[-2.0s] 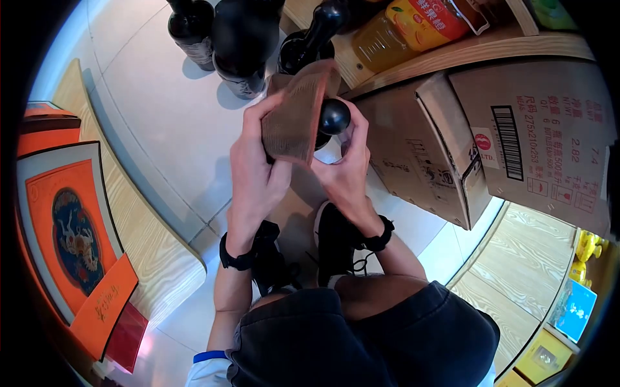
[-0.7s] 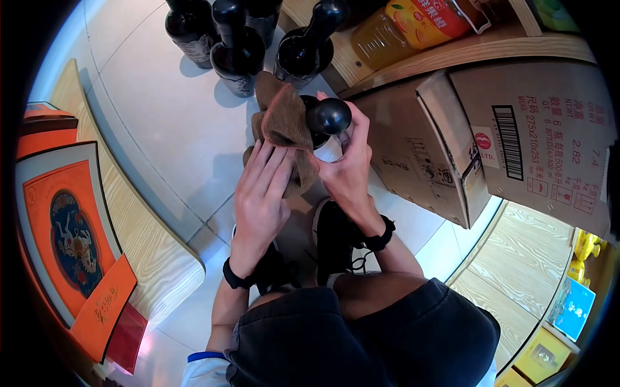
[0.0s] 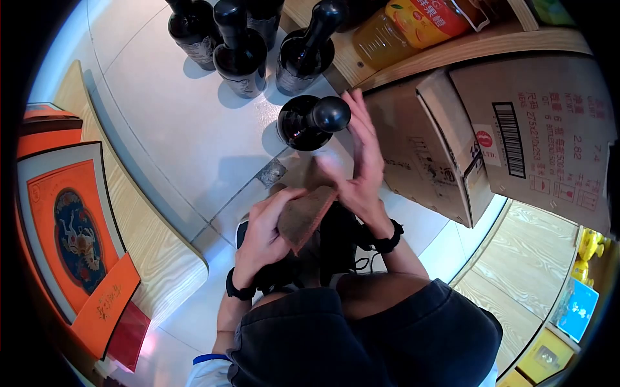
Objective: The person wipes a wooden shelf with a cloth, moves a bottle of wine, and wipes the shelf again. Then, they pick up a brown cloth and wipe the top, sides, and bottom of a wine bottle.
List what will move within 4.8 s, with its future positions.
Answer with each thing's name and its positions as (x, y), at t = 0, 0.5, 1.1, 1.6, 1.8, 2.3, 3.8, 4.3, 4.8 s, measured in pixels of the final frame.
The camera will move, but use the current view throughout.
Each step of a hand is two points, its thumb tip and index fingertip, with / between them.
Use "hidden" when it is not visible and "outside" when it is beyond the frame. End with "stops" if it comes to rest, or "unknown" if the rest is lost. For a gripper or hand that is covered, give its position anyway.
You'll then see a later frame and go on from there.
brown cloth: (305, 215) (334, 193) (335, 180) (327, 153) (329, 148) (339, 145) (313, 95) (328, 97) (337, 144)
left hand: (305, 218)/(300, 187) (335, 222)/(331, 176) (314, 153)/(287, 96) (314, 128)/(302, 91) (299, 118)/(297, 94) (312, 140)/(303, 93) stops
right hand: (316, 155)/(344, 109) (324, 219)/(348, 172) (339, 182)/(346, 165) (310, 151)/(330, 139) (304, 143)/(334, 133) (318, 137)/(346, 134) (330, 90)/(311, 92) (329, 111)/(323, 94) (310, 146)/(333, 108)

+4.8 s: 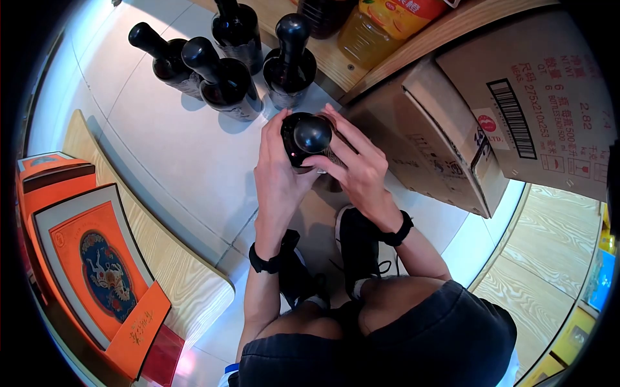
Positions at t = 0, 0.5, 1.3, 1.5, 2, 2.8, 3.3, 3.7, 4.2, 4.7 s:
brown cloth: (333, 157) (337, 166) (333, 184) (315, 208) (268, 219) (290, 120) (284, 118) (278, 124) (267, 134) (263, 139)
left hand: (316, 155)/(288, 111) (319, 154)/(293, 113) (286, 171)/(239, 124) (268, 209)/(231, 178) (260, 220)/(230, 203) (270, 168)/(274, 103) (300, 155)/(292, 118) (287, 153)/(286, 123) (279, 163)/(274, 130) (277, 169)/(269, 142)
right hand: (307, 163)/(322, 122) (319, 173)/(321, 154) (321, 216)/(320, 202) (313, 234)/(304, 215) (292, 240)/(293, 219) (292, 172)/(316, 114) stops

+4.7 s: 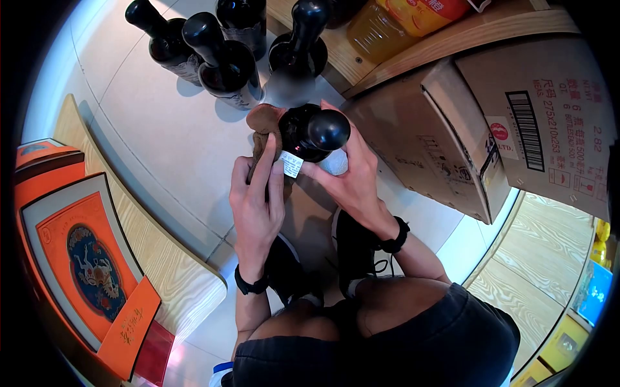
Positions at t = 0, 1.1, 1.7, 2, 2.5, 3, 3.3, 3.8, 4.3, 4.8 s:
brown cloth: (265, 131) (317, 207) (344, 197) (344, 208) (359, 159) (342, 149) (338, 150) (343, 148) (349, 139) (352, 125)
left hand: (278, 163)/(272, 134) (338, 213)/(331, 191) (351, 209)/(338, 189) (340, 215)/(329, 181) (310, 167)/(289, 92) (308, 163)/(298, 102) stops
right hand: (298, 163)/(324, 106) (307, 166)/(332, 104) (349, 247)/(361, 164) (340, 208)/(349, 180) (331, 195)/(360, 143) (299, 163)/(331, 104) (298, 157)/(320, 101) (300, 153)/(317, 106) (309, 143)/(329, 102) (327, 120)/(343, 91)

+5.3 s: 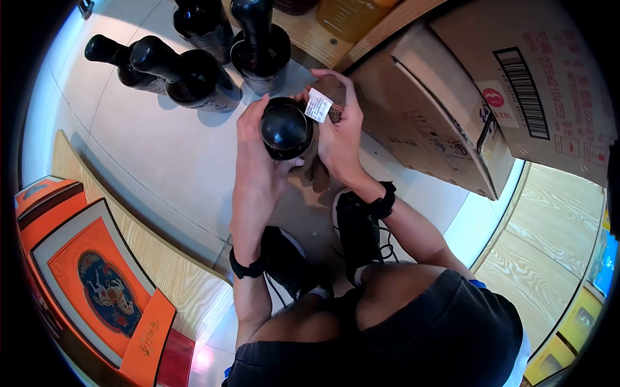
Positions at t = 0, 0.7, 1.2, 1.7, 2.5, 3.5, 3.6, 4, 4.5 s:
brown cloth: (326, 104) (323, 126) (315, 132) (320, 139) (317, 142) stops
left hand: (293, 159)/(266, 98) (305, 163)/(271, 101) (292, 163)/(265, 96) (298, 163)/(263, 96) (323, 152)/(271, 98) (319, 141)/(267, 94) (322, 145)/(265, 95) (322, 156)/(264, 96) (322, 143)/(267, 93)
right hand: (308, 96)/(315, 70) (319, 103)/(310, 90) (280, 154)/(301, 90) (289, 157)/(305, 89) (298, 142)/(297, 108) (293, 155)/(295, 104) (292, 156)/(295, 102) (291, 159)/(299, 96) (292, 158)/(293, 100)

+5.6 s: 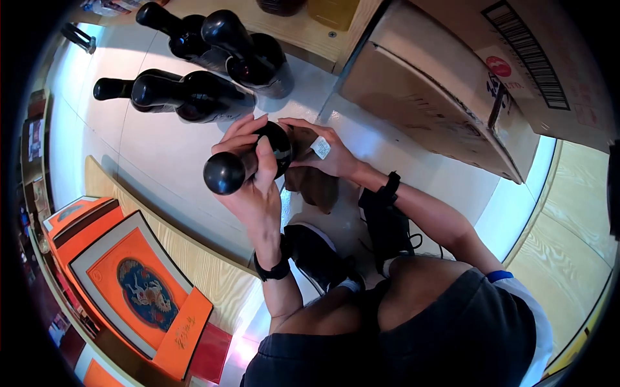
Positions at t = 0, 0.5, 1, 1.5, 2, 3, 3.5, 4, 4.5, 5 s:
dark wine bottle: (260, 152) (218, 201) (215, 218) (225, 223) (226, 225) (229, 221) (228, 223) (222, 229) (213, 263) (220, 254)
brown cloth: (308, 163) (316, 187) (292, 210) (289, 220) (291, 220) (291, 218) (288, 216) (271, 216) (212, 233) (221, 224)
left hand: (258, 136)/(255, 134) (199, 196)/(198, 193) (195, 223)/(191, 221) (209, 226)/(204, 225) (214, 230)/(208, 230) (214, 224)/(213, 222) (213, 227)/(211, 223) (261, 254)/(185, 209) (266, 244)/(230, 228) (243, 239)/(219, 227)
right hand: (290, 166)/(282, 118) (292, 185)/(280, 154) (271, 181)/(260, 185) (265, 187)/(266, 195) (265, 185)/(270, 196) (267, 181)/(271, 193) (267, 179)/(271, 182) (265, 204)/(250, 185) (216, 238)/(192, 210) (217, 216)/(199, 196)

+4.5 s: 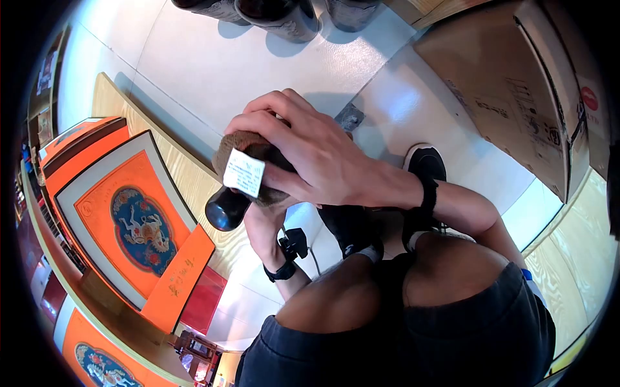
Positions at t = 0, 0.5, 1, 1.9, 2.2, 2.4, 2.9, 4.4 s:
dark wine bottle: (232, 201) (242, 191) (253, 171) (271, 156) (263, 163) (239, 183) (248, 178) (271, 156)
brown cloth: (254, 163) (265, 153) (280, 135) (310, 123) (308, 145) (277, 147) (271, 151) (310, 150)
left hand: (303, 188)/(260, 162) (277, 177)/(246, 159) (282, 184)/(242, 136) (287, 180)/(239, 126) (293, 189)/(237, 130) (278, 165)/(237, 137) (282, 172)/(233, 135) (294, 178)/(238, 127)
right hand: (255, 171)/(233, 128) (260, 142)/(244, 113) (269, 119)/(262, 93) (312, 102)/(299, 87) (303, 123)/(292, 100) (273, 180)/(252, 146) (276, 169)/(255, 137) (307, 134)/(304, 111)

